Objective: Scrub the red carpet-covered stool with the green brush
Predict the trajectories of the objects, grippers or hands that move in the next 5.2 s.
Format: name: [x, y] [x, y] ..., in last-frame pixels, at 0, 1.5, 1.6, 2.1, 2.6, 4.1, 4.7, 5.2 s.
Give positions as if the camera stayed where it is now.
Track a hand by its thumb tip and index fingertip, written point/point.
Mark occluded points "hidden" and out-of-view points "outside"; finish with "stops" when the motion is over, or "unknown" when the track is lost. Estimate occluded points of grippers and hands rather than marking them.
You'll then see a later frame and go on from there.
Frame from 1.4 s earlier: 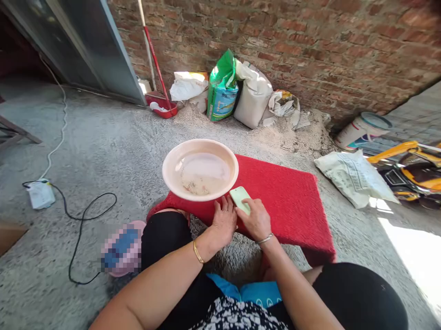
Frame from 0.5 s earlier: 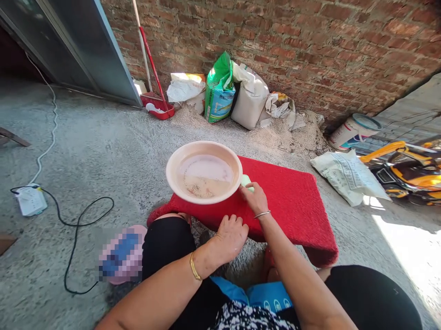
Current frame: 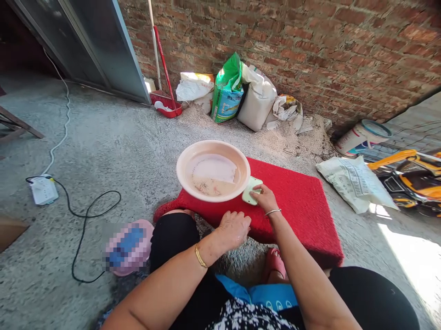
light green scrub brush: [252, 190] [308, 225] [329, 234] [288, 210] [325, 220] [254, 189] [254, 173] [264, 167]
left hand: [248, 228]/[246, 225] [251, 205]/[250, 197] [254, 205]/[251, 196] [250, 205]/[247, 198] [261, 207]/[258, 201] [262, 195]/[253, 185] [263, 178]/[253, 171] [273, 172]/[263, 166]
right hand: [250, 192]/[253, 190] [312, 228]/[309, 225] [335, 236]/[333, 233] [295, 211]/[292, 209] [335, 223]/[331, 218] [303, 220]/[304, 214] stops

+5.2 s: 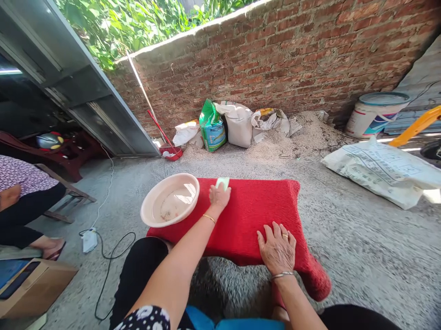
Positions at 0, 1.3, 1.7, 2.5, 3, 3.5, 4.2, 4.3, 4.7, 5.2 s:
light green scrub brush: [222, 186] [255, 185] [269, 191] [231, 197] [247, 196] [290, 215] [293, 224] [287, 222] [248, 216] [221, 219]
left hand: [230, 189]/[223, 185] [265, 191]/[256, 185] [276, 196]/[268, 191] [240, 201]/[231, 195] [254, 199]/[247, 195] [299, 224]/[288, 215] [301, 235]/[291, 225] [291, 231]/[283, 221] [255, 227]/[247, 215] [229, 226]/[222, 216]
right hand: [261, 233]/[266, 226] [262, 232]/[266, 226] [261, 231]/[266, 227] [261, 232]/[265, 226] [261, 231]/[265, 226] [312, 229]/[316, 227] [320, 234]/[320, 229] [324, 233]/[324, 228] [312, 223]/[311, 216] [305, 222]/[301, 215]

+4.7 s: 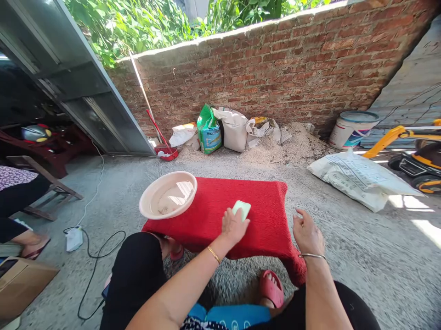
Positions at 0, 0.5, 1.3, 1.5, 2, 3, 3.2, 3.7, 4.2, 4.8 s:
light green scrub brush: [240, 212] [216, 214] [245, 251] [243, 251] [248, 257] [184, 231] [225, 246] [209, 232] [195, 224] [202, 223]
left hand: [247, 221]/[240, 211] [223, 220]/[217, 211] [244, 270]/[242, 248] [245, 270]/[243, 248] [250, 277]/[249, 253] [192, 239]/[186, 229] [227, 260]/[224, 241] [214, 244]/[209, 231] [202, 231]/[196, 222] [209, 232]/[203, 223]
right hand: [295, 216]/[295, 211] [289, 215]/[287, 210] [278, 221]/[275, 216] [276, 221]/[273, 217] [275, 222]/[273, 218] [271, 226]/[270, 223] [269, 226]/[269, 223] [268, 227]/[268, 223] [266, 229]/[265, 224] [263, 230]/[262, 226]

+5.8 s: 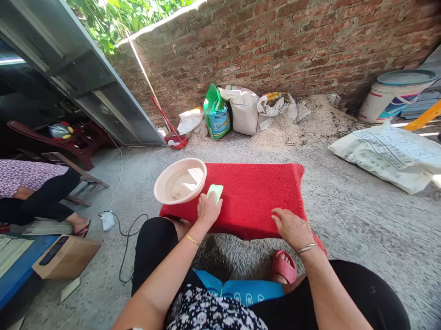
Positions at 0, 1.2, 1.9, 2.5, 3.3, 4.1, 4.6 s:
light green scrub brush: [214, 194] [269, 210] [244, 227] [198, 224] [192, 213] [225, 213] [228, 212]
left hand: [220, 200]/[214, 193] [275, 224]/[268, 209] [248, 239]/[244, 221] [202, 232]/[193, 216] [194, 220]/[191, 209] [227, 222]/[224, 209] [233, 222]/[227, 209]
right hand: [275, 217]/[272, 212] [299, 207]/[295, 204] [295, 209]/[291, 206] [284, 213]/[282, 210] [274, 211]/[273, 209] [274, 213]/[272, 211] [273, 214]/[270, 211]

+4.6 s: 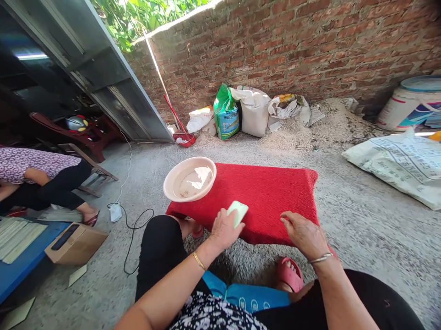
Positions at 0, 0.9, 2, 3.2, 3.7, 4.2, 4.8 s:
light green scrub brush: [236, 214] [219, 201] [243, 258] [267, 209] [283, 222] [283, 228] [288, 236]
left hand: [241, 224]/[235, 211] [227, 207]/[219, 199] [245, 258]/[241, 251] [220, 227]/[221, 201] [220, 225]/[221, 201] [220, 223]/[221, 199] [218, 220]/[220, 199]
right hand: [284, 220]/[281, 217] [283, 222]/[280, 219] [244, 248]/[233, 241] [258, 213]/[269, 207] [274, 224]/[286, 219] [276, 235]/[284, 227] [285, 248]/[289, 235]

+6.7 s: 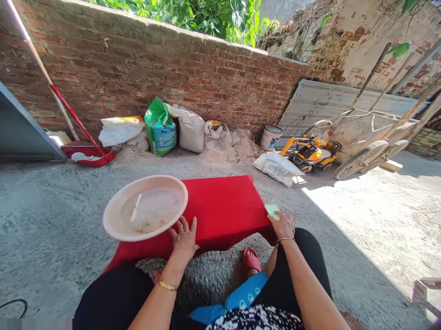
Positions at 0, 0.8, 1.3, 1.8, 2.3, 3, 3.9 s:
light green scrub brush: [273, 213] [267, 211] [227, 211] [216, 217] [262, 211] [261, 213] [241, 206]
left hand: [195, 245]/[194, 218] [192, 246]/[194, 221] [192, 246]/[194, 221] [191, 248]/[193, 223] [191, 248]/[193, 224] stops
right hand: [268, 215]/[273, 212] [263, 214]/[267, 210] [226, 220]/[227, 213] [215, 226]/[216, 218] [257, 215]/[261, 211] [257, 217]/[261, 214] [238, 213]/[242, 207]

